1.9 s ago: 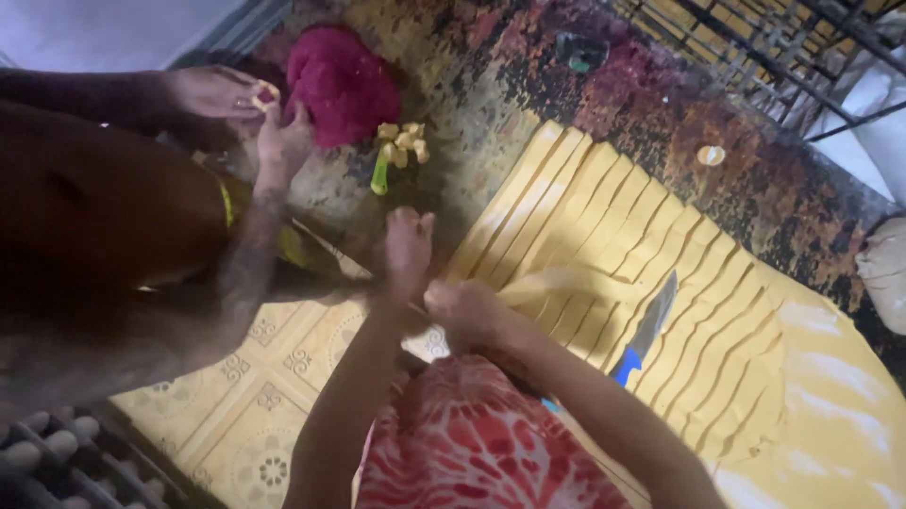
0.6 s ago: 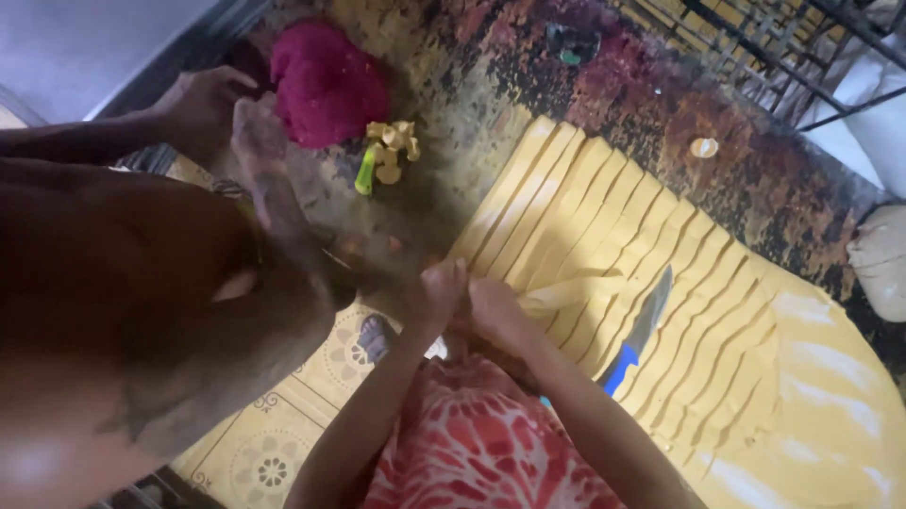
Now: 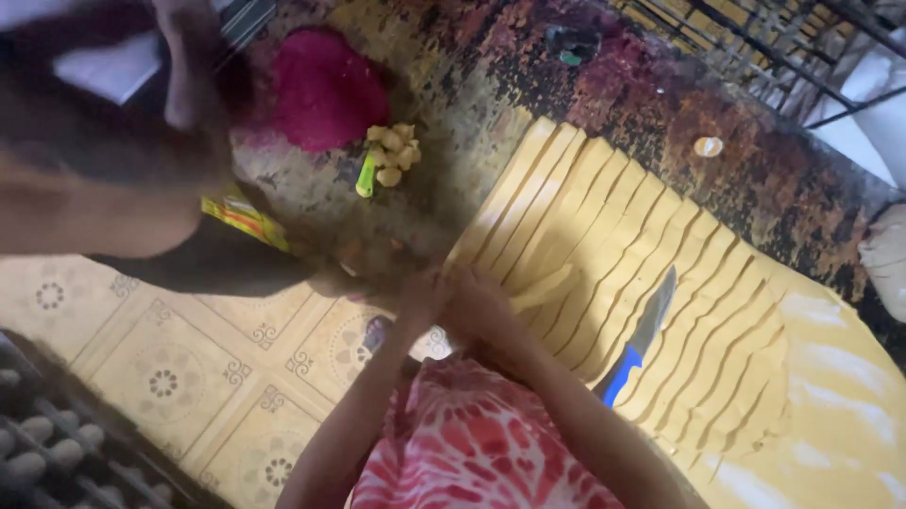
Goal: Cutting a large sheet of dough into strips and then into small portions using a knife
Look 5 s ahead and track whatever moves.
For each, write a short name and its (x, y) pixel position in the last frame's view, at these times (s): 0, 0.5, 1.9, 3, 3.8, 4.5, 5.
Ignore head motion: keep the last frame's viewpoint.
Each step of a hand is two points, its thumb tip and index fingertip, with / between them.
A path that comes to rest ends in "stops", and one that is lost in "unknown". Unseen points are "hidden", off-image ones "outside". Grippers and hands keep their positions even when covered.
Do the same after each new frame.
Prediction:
left hand: (444, 268)/(446, 276) (431, 222)/(423, 223) (455, 251)/(448, 273) (446, 233)/(435, 239) (452, 252)/(447, 272) (469, 252)/(457, 269) (452, 226)/(443, 238)
right hand: (417, 298)/(431, 269) (439, 285)/(463, 284) (466, 295)/(462, 285) (452, 300)/(453, 293) (463, 300)/(466, 298) (452, 280)/(460, 264) (458, 301)/(469, 280)

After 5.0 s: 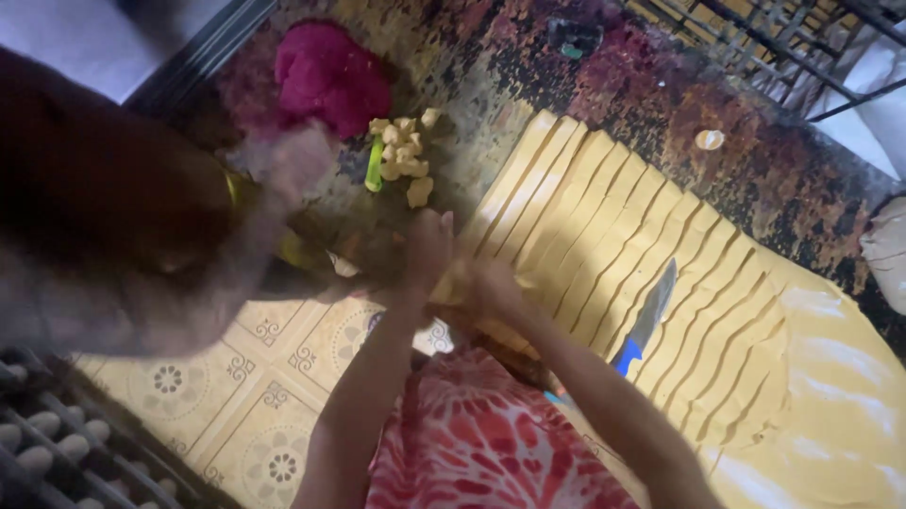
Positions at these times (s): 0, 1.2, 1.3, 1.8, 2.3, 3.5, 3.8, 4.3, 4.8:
left hand: (450, 219)/(442, 231) (456, 259)/(447, 244) (461, 271)/(452, 262) (456, 254)/(451, 275) (446, 215)/(434, 221) (445, 261)/(433, 238) (455, 258)/(447, 279) (438, 226)/(415, 206) (454, 259)/(446, 275)
right hand: (456, 293)/(467, 272) (460, 262)/(449, 242) (455, 282)/(437, 245) (468, 296)/(458, 258) (434, 304)/(428, 292) (442, 275)/(454, 249) (441, 322)/(444, 289) (433, 297)/(442, 273) (439, 309)/(450, 297)

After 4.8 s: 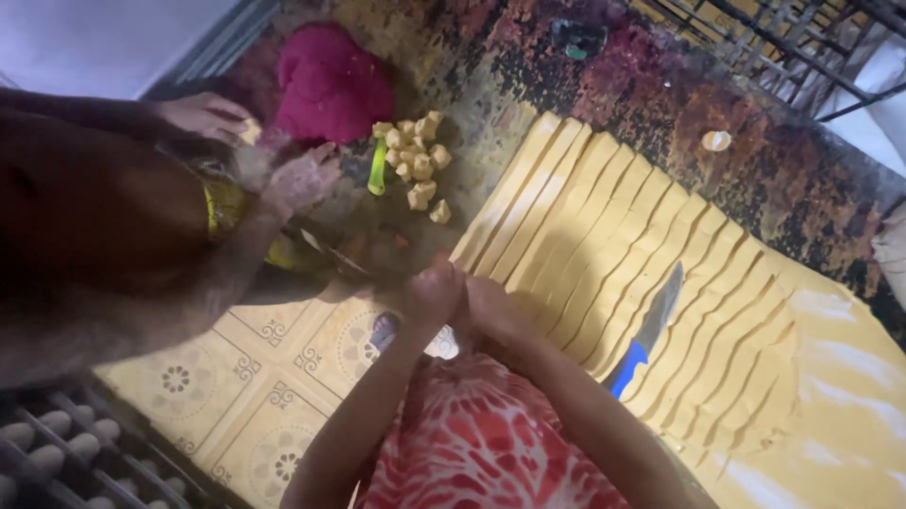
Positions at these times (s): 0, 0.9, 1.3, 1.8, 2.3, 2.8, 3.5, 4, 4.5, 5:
long yellow dough strip: (501, 192) (501, 192) (501, 192) (501, 192) (501, 192) (501, 192) (501, 192) (494, 201) (442, 233) (523, 292)
left hand: (456, 263)/(448, 280) (453, 261)/(444, 279) (444, 239)/(419, 210) (459, 263)/(450, 287) (454, 265)/(436, 225) (477, 271)/(462, 295) (490, 205)/(485, 195) (548, 126)/(545, 113) (376, 283)/(360, 268) (400, 300)/(398, 295)
right hand: (440, 314)/(452, 302) (463, 303)/(462, 292) (460, 304)/(450, 286) (464, 304)/(462, 289) (457, 302)/(462, 256) (456, 322)/(478, 304) (516, 286)/(518, 303) (458, 249)/(458, 252) (467, 232)/(485, 225) (573, 302)/(576, 272)

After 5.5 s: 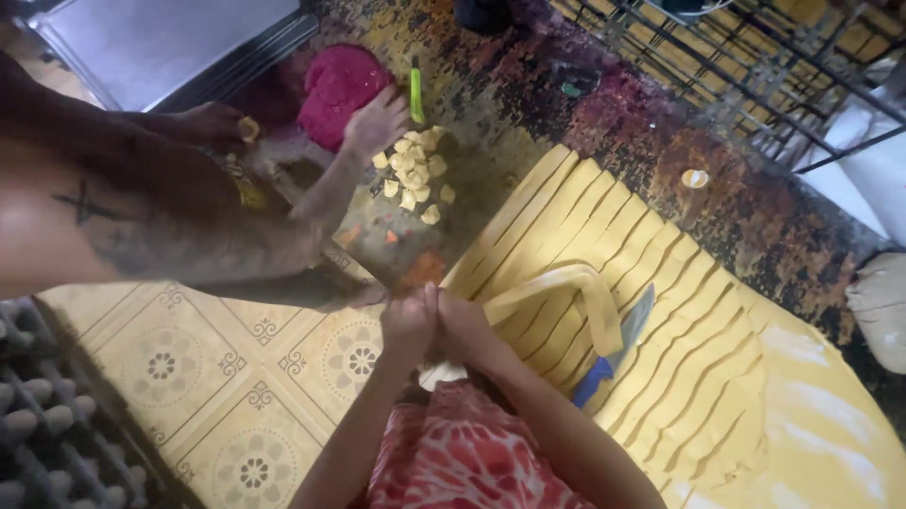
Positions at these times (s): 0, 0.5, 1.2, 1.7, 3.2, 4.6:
left hand: (440, 289)/(426, 312) (409, 262)/(393, 255) (424, 284)/(420, 304) (433, 303)/(432, 309) (429, 245)/(427, 261) (433, 269)/(424, 264)
right hand: (418, 336)/(432, 308) (408, 321)/(414, 312) (419, 330)/(432, 328) (440, 336)/(437, 299) (421, 306)/(439, 295) (421, 310)/(416, 299)

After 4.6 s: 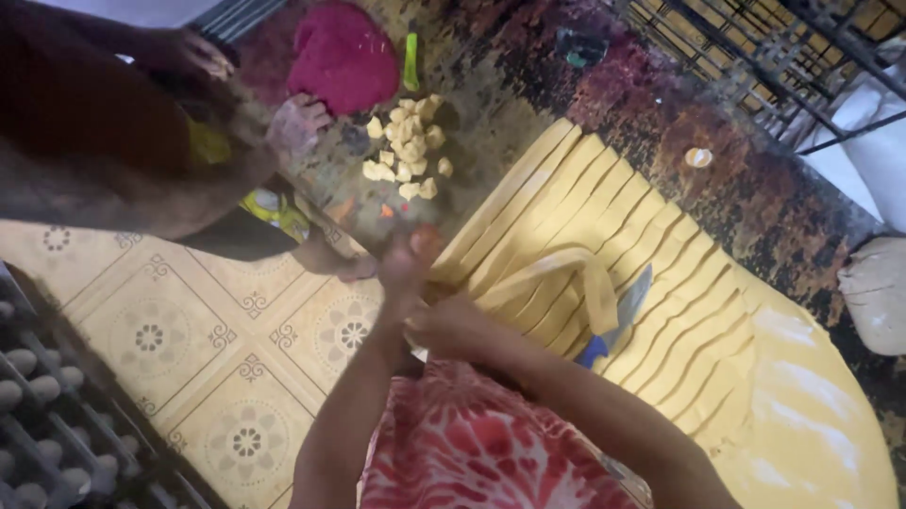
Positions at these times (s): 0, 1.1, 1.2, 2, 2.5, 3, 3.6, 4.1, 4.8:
long yellow dough strip: (566, 259) (567, 269) (567, 265) (568, 283) (569, 282) (566, 282) (569, 287) (568, 295) (572, 295)
left hand: (431, 247)/(421, 242) (449, 289)/(443, 263) (446, 296)/(443, 290) (443, 284)/(440, 288) (435, 249)/(413, 220) (430, 250)/(422, 269) (455, 270)/(448, 289) (456, 280)/(452, 264) (465, 274)/(449, 234)
right hand: (420, 289)/(415, 277) (443, 279)/(435, 264) (448, 309)/(445, 276) (450, 310)/(450, 280) (436, 296)/(443, 279) (446, 308)/(435, 303) (455, 306)/(460, 311) (443, 299)/(450, 282) (447, 301)/(448, 276)

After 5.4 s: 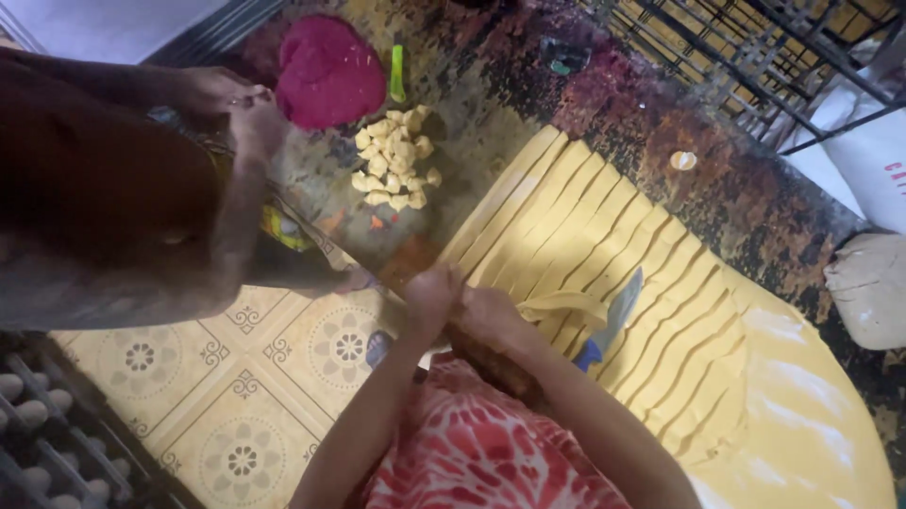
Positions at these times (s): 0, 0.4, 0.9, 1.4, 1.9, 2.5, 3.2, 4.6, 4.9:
long yellow dough strip: (561, 301) (562, 302) (547, 303) (547, 302) (534, 301) (536, 305) (542, 299) (473, 290) hidden
left hand: (456, 265)/(444, 281) (465, 289)/(461, 279) (443, 239)/(430, 252) (473, 279)/(464, 290) (452, 228)/(444, 245) (440, 223)/(429, 217) (468, 261)/(456, 275) (462, 286)/(457, 285) (469, 268)/(455, 281)
right hand: (450, 311)/(460, 311) (453, 310)/(458, 273) (455, 318)/(455, 309) (475, 308)/(471, 285) (468, 294)/(466, 284) (448, 304)/(456, 301) (476, 311)/(477, 304) (468, 308)/(463, 278) (460, 308)/(470, 303)

